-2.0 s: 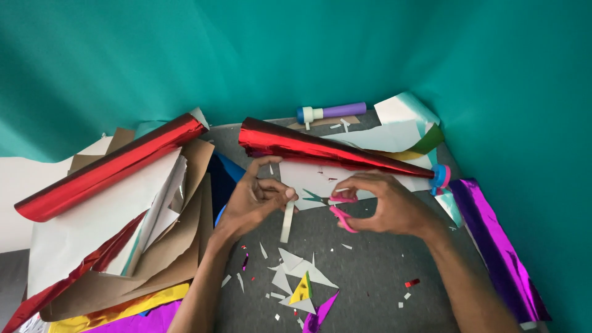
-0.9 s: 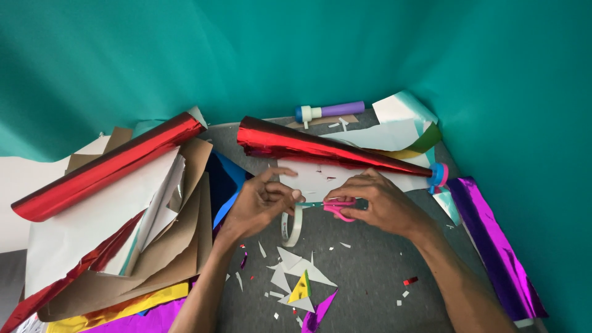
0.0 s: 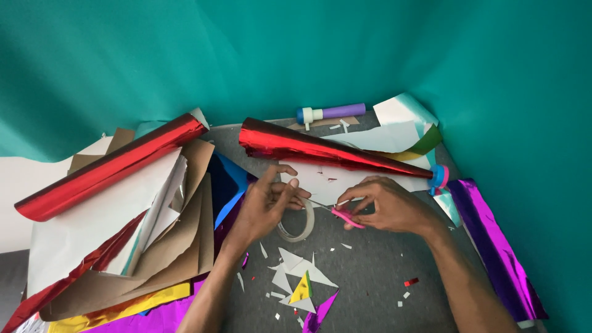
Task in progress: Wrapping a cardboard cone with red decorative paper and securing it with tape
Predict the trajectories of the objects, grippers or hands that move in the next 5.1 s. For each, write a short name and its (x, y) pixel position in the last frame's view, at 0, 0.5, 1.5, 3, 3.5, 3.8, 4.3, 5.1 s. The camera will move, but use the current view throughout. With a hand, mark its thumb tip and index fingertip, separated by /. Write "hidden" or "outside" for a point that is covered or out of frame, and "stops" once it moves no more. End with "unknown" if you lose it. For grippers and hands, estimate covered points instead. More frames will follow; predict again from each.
red foil cone with blue and pink mouthpiece: (324, 151) (324, 151) (324, 151) (324, 153) (383, 77) (358, 81) (383, 83) (457, 70)
pink-handled scissors: (337, 213) (352, 220) (356, 223) stops
roll of clear tape: (295, 220) (282, 215) (283, 230) (283, 225) stops
white paper sheet: (333, 176) (333, 176) (333, 176) (333, 176) (305, 105) (301, 119) (308, 140) (365, 159)
gold foil strip: (414, 150) (414, 150) (414, 150) (414, 150) (346, 149) (340, 155) (341, 175) (364, 220)
left hand: (297, 184)/(298, 176) (291, 184)/(292, 172) (311, 201)/(306, 190) (312, 203)/(306, 191) (301, 189)/(296, 164) (291, 188)/(283, 162) (273, 177)/(239, 141) (298, 163)/(319, 140)
right hand: (345, 229)/(338, 210) (366, 231)/(355, 222) (396, 137)/(387, 159) (360, 172)/(358, 148) (399, 141)/(385, 135) (384, 149)/(369, 150) (399, 140)/(386, 142) (454, 117)/(429, 124)

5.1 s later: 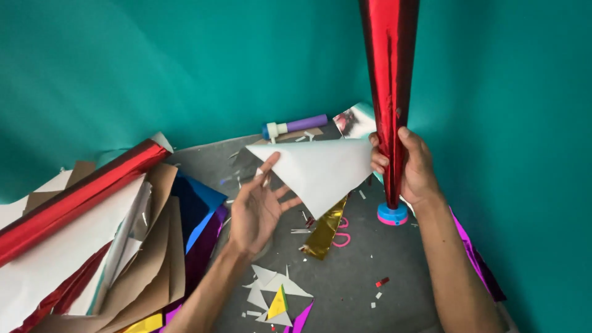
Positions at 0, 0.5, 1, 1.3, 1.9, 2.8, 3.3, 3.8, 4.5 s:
red foil cone with blue and pink mouthpiece: (391, 83) (409, 84) (387, 87) (327, 97) (283, 124) (278, 129) stops
white paper sheet: (319, 171) (336, 140) (337, 166) (329, 188) stops
gold foil strip: (325, 229) (332, 219) (322, 234) (311, 257) stops
left hand: (259, 180)/(280, 155) (267, 125)/(297, 113) (312, 154)/(306, 147) (288, 171)/(278, 149) (269, 203)/(273, 182) (279, 205)/(277, 198) (273, 200)/(277, 191) (275, 198)/(270, 189) (272, 198)/(260, 173)
right hand: (399, 124)/(380, 132) (418, 120)/(390, 125) (400, 126)/(375, 130) (352, 149)/(337, 154) (316, 179)/(305, 180) (314, 183)/(304, 184) stops

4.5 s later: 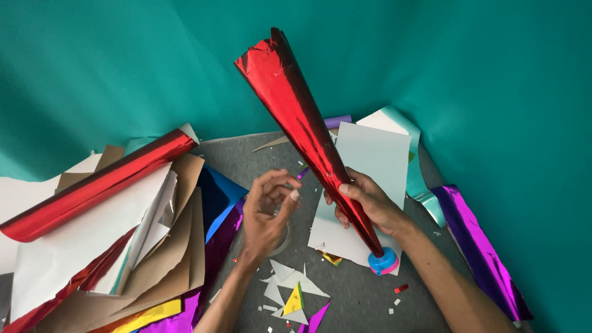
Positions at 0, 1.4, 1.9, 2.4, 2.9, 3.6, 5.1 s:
red foil cone with blue and pink mouthpiece: (305, 130) (293, 142) (282, 149) (281, 152) (282, 150) (297, 132) (297, 127)
left hand: (296, 195)/(287, 170) (315, 217)/(284, 170) (312, 218)/(278, 179) (315, 218)/(280, 178) (315, 218)/(280, 177) (305, 208)/(293, 173) (313, 202)/(298, 182)
right hand: (338, 185)/(327, 183) (346, 188)/(326, 203) (338, 203)/(329, 212) (334, 201)/(327, 213) (335, 201)/(327, 209) (343, 186)/(333, 194) (336, 192)/(330, 187)

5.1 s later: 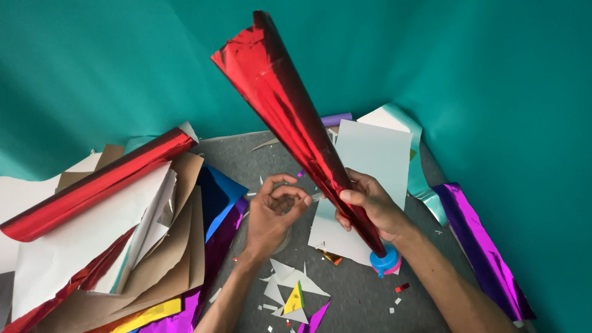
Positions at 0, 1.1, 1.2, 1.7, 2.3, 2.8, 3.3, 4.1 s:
red foil cone with blue and pink mouthpiece: (296, 125) (281, 145) (281, 146) (278, 149) (275, 153) (277, 149) (279, 151) (274, 155)
left hand: (313, 201)/(298, 180) (308, 205)/(287, 176) (309, 206)/(286, 175) (311, 207)/(289, 174) (314, 201)/(280, 173) (312, 199)/(267, 170) (310, 197)/(264, 168) (312, 206)/(271, 163)
right hand: (336, 191)/(330, 186) (327, 206)/(321, 186) (327, 206)/(322, 185) (329, 209)/(321, 185) (325, 212)/(321, 187) (325, 210)/(319, 188) (323, 206)/(316, 192) (322, 210)/(311, 197)

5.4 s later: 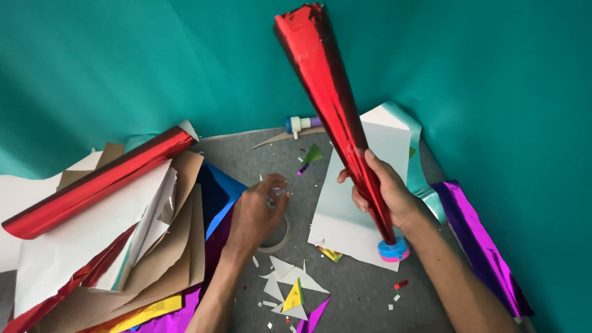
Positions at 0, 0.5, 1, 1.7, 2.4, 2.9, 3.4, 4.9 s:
red foil cone with blue and pink mouthpiece: (340, 116) (308, 140) (309, 176) (310, 171) (334, 104) (335, 99) (459, 136) (337, 143)
roll of clear tape: (271, 233) (271, 230) (285, 224) (287, 237) (273, 218) (274, 218) (279, 218) (279, 218)
left hand: (286, 197)/(285, 182) (269, 218)/(279, 208) (282, 202)/(290, 195) (279, 219)/(296, 215) (254, 211)/(271, 193) (265, 205)/(269, 193) (304, 196)/(285, 160) (271, 186)/(269, 169)
right hand: (366, 146)/(344, 165) (342, 182)/(335, 175) (338, 201)/(338, 170) (340, 196)/(338, 166) (361, 159)/(352, 144) (356, 166)/(371, 132) (365, 163)/(380, 128) (388, 143)/(403, 123)

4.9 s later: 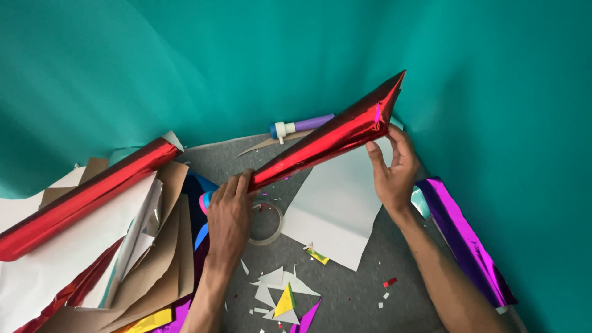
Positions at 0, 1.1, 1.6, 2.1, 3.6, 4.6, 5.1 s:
red foil cone with blue and pink mouthpiece: (319, 146) (313, 151) (308, 153) (277, 155) (272, 178) (276, 191) (273, 194)
left hand: (256, 192)/(254, 175) (246, 186)/(245, 165) (248, 187)/(236, 162) (296, 202)/(265, 171) (247, 191)/(256, 173) (250, 193)/(266, 179) (255, 193)/(272, 183)
right hand: (368, 144)/(381, 124) (358, 154)/(363, 141) (356, 153)/(360, 139) (349, 153)/(354, 137) (355, 196)/(363, 187) (369, 174)/(361, 162) (341, 199)/(342, 181)

